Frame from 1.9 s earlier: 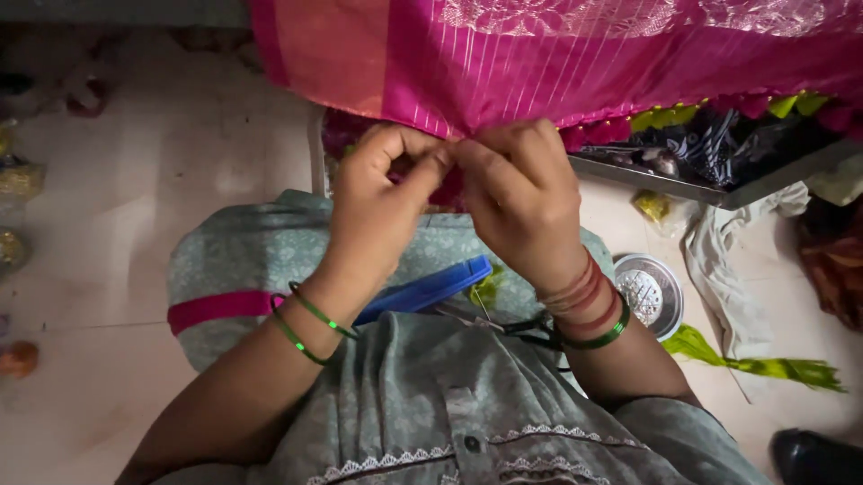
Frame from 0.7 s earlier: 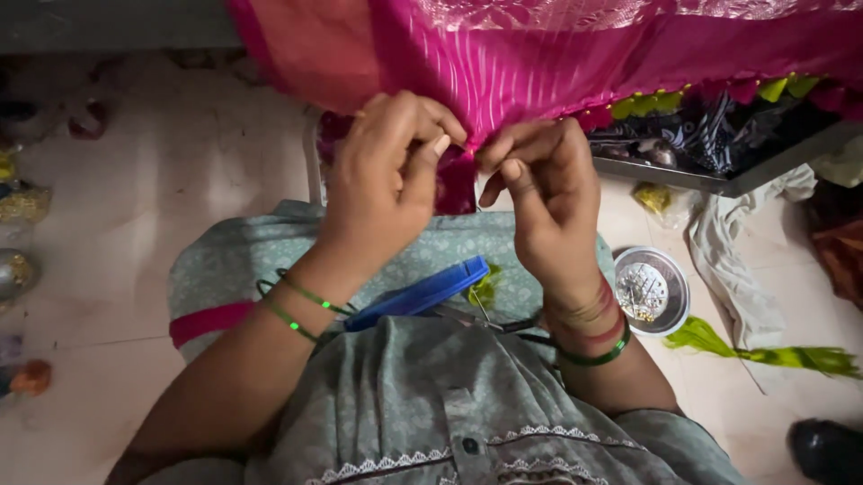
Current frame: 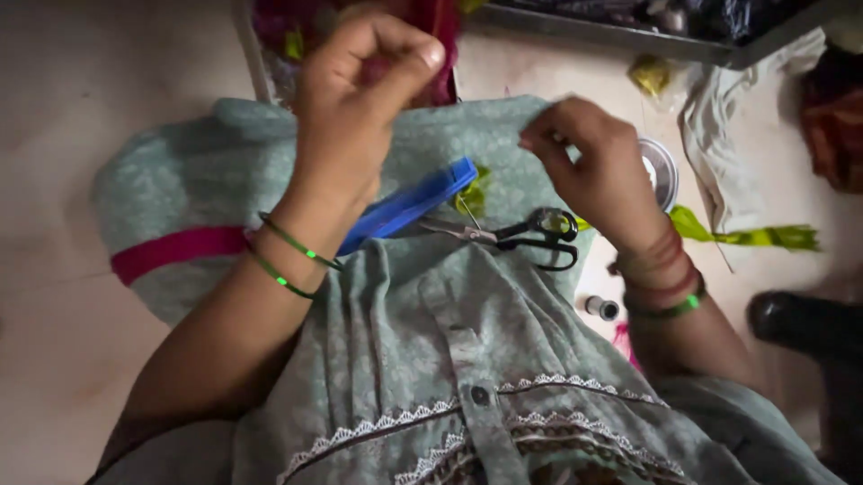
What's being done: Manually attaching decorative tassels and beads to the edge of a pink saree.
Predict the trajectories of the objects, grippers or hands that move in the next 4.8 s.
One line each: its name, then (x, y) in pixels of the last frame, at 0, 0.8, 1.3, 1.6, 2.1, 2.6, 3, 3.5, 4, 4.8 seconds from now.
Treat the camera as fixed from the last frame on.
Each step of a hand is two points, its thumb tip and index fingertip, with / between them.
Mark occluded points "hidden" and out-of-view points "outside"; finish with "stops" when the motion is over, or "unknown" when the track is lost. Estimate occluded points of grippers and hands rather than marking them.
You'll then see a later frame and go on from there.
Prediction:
black-handled scissors: (496, 238) (509, 276) (616, 284) (594, 172) (579, 139) (627, 83) (597, 21) (589, 63) (537, 278) (580, 286)
pink silk thread bundle with needle: (440, 47) (437, 32) (428, 10) (419, 12) outside (432, 39) (440, 48) (437, 59) (411, 65) (448, 56)
left hand: (436, 55)/(429, 57) (427, 18)/(418, 14) (407, 12)/(398, 17) outside/(387, 1) outside outside (440, 13)/(459, 26) (430, 22)/(443, 30) (392, 19)/(418, 24) outside
right hand: (531, 142)/(530, 138) (527, 298)/(518, 279) (615, 319)/(603, 309) (619, 254)/(614, 241) (595, 218)/(604, 206) (643, 183)/(672, 134) (603, 145)/(655, 75) (614, 153)/(635, 124) (570, 282)/(540, 267) (540, 24)/outside

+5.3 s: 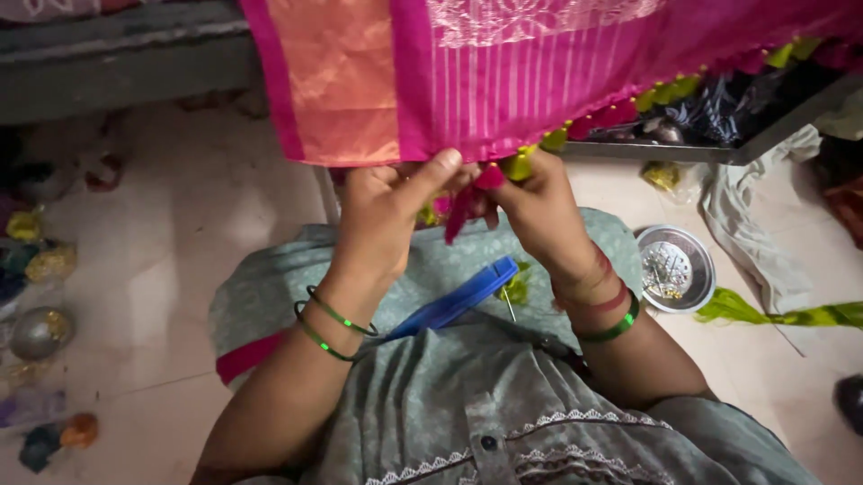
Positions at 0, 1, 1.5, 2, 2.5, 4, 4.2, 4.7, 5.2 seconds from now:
pink saree with orange border: (512, 70) (501, 63) (527, 75) (518, 72) (522, 73) (497, 86) (469, 96) (430, 172) (435, 156)
blue plastic comb: (454, 300) (454, 300) (454, 300) (454, 300) (454, 300) (454, 300) (454, 300) (454, 300) (428, 298)
pink silk thread bundle with needle: (460, 212) (448, 214) (458, 198) (468, 196) (467, 196) (452, 173) (437, 164) (445, 169) (418, 162)
left hand: (447, 155)/(454, 147) (455, 160)/(471, 188) (449, 144)/(448, 186) (459, 154)/(474, 183) (459, 152)/(474, 178) (445, 166)/(467, 169) (432, 159)/(446, 160) (446, 146)/(449, 140) (420, 134)/(425, 135)
right hand: (483, 173)/(474, 174) (484, 183)/(490, 178) (476, 154)/(487, 145) (522, 120)/(532, 121) (509, 133)/(521, 128) (453, 275)/(466, 233) (467, 142)/(448, 153) (465, 183)/(460, 184) (429, 319)/(415, 306)

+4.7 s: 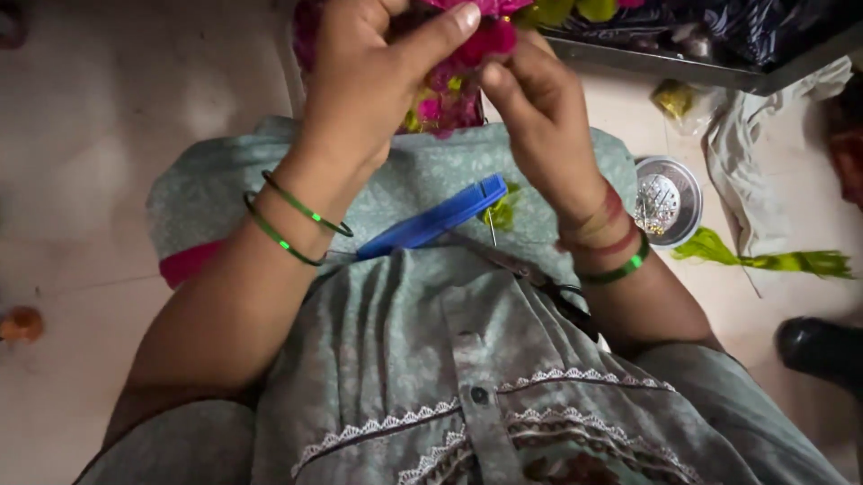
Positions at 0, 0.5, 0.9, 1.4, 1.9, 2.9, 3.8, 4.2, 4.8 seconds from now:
pink saree with orange border: (479, 5) outside outside outside outside outside outside outside outside
blue plastic comb: (434, 221) (422, 223) (497, 150) (635, 85) (595, 111) (586, 71) (404, 255) stops
pink silk thread bundle with needle: (462, 51) (425, 40) (432, 44) (431, 55) (429, 66) hidden (458, 45) (422, 113) hidden
left hand: (467, 14)/(472, 6) outside outside (446, 32)/(454, 32) (442, 25)/(451, 13) (450, 25)/(456, 41) (452, 79)/(461, 84) (437, 48)/(445, 58) (452, 87)/(444, 46)
right hand: (483, 78)/(475, 80) (420, 244)/(406, 229) (493, 163)/(484, 138) (565, 96)/(542, 62) (552, 118)/(511, 89) (530, 103)/(504, 80) (488, 8)/(450, 23) (447, 100)/(442, 118) (475, 60)/(444, 68)

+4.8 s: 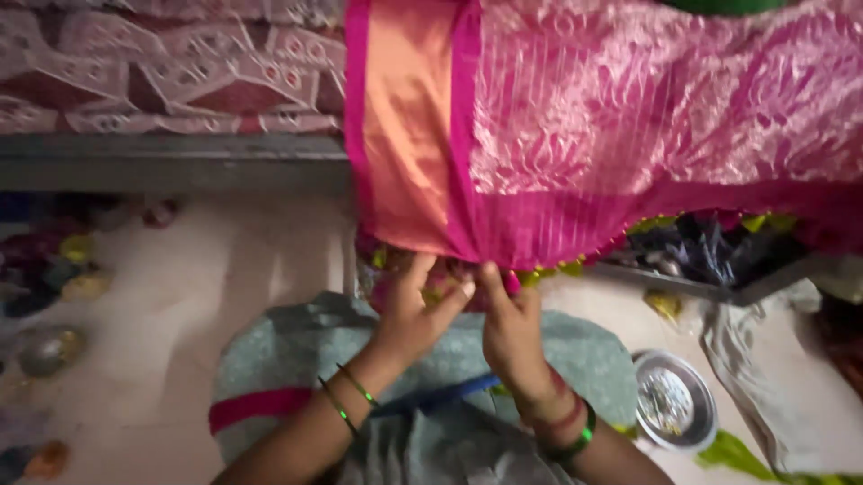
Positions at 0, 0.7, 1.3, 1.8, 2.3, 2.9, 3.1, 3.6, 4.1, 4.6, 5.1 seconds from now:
pink saree with orange border: (593, 128) (552, 155) (495, 222) (500, 211) (507, 206) (506, 202) (519, 206) (523, 195) (544, 155) (543, 127) (552, 122)
blue plastic comb: (438, 396) (438, 396) (419, 387) (450, 386) (604, 302) (623, 263) (557, 280) (511, 340) (437, 378) stops
left hand: (470, 281)/(466, 257) (467, 267)/(458, 259) (465, 243)/(465, 245) (446, 243)/(452, 236) (462, 253)/(467, 232) (455, 248)/(459, 239) (458, 246)/(463, 243) (456, 245)/(459, 253) (469, 272)/(470, 280) (477, 257)/(483, 261) (487, 266)/(491, 263)
right hand: (486, 265)/(465, 267) (475, 245)/(475, 229) (442, 382)/(439, 374) (486, 420)/(473, 371) (566, 279)/(587, 280) (581, 280)/(606, 266) (551, 276)/(542, 257) (486, 366)/(463, 340) (483, 232)/(465, 228) (486, 269)/(478, 261) (434, 9)/outside

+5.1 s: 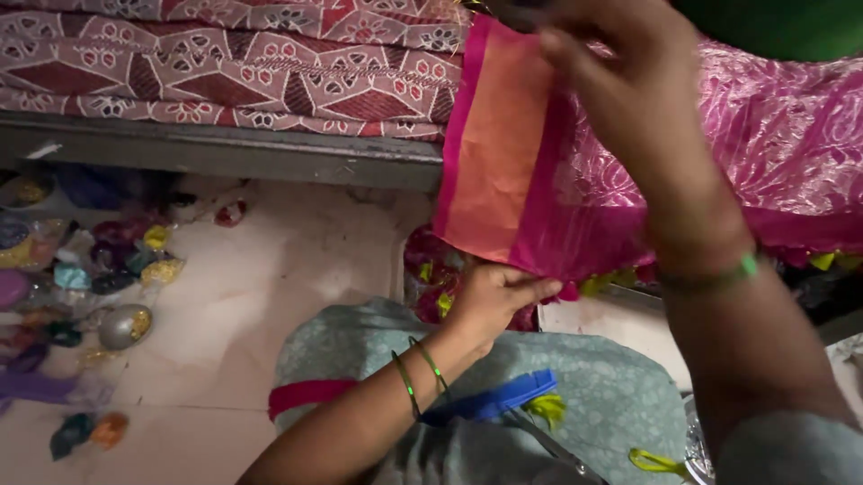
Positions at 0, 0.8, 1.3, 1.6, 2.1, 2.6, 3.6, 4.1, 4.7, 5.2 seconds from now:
pink saree with orange border: (634, 155) (648, 176) (602, 223) (602, 221) (598, 221) (613, 225) (623, 196) (646, 200) (620, 197) (609, 206)
left hand: (554, 287)/(557, 285) (537, 276)/(540, 287) (515, 266)/(527, 268) (530, 283)/(539, 284) (533, 275)/(542, 281) (541, 292)/(529, 293) (530, 280)/(533, 278) (518, 277)/(519, 271) (533, 276)/(526, 270) (524, 279)/(515, 273)
right hand: (548, 49)/(560, 39) (556, 312)/(557, 306) outside (545, 329)/(532, 295) (533, 329)/(545, 295) (562, 265)/(556, 256) (561, 291)/(560, 275) (523, 252)/(507, 239) (552, 267)/(546, 267) (540, 268)/(535, 270)

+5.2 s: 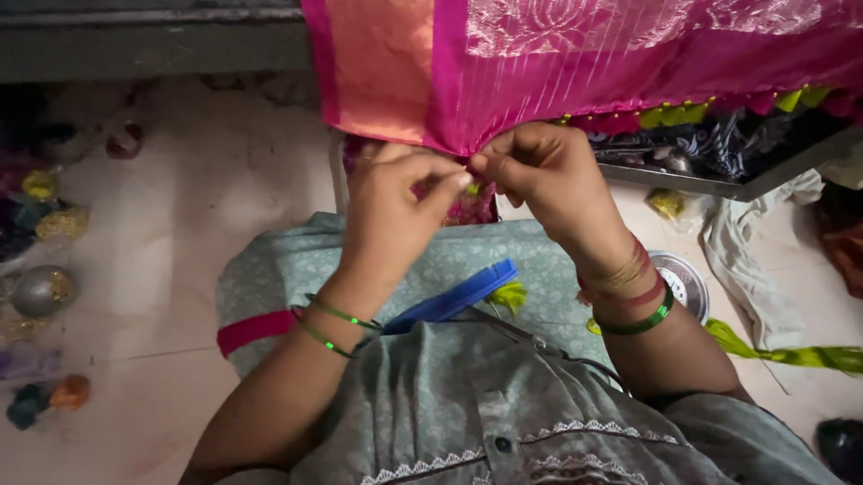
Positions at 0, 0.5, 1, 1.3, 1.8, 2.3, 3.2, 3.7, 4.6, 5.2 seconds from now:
pink saree with orange border: (560, 65) (547, 57) (560, 58) (547, 62) (552, 57) (552, 57) (582, 59) (561, 65) (544, 75) (554, 72)
left hand: (464, 177)/(453, 171) (472, 175)/(464, 167) (468, 183)/(466, 178) (453, 184)/(450, 182) (469, 187)/(460, 186) (460, 206)/(465, 195) (457, 177)/(467, 158) (440, 154)/(431, 160) (444, 176)/(446, 174) (474, 197)/(469, 188)
right hand: (483, 161)/(477, 164) (479, 159)/(489, 152) (501, 167)/(491, 145) (475, 185)/(461, 163) (495, 169)/(493, 157) (503, 144)/(507, 138) (514, 179)/(515, 164) (521, 184)/(489, 165) (475, 173)/(464, 152) (497, 201)/(494, 180)

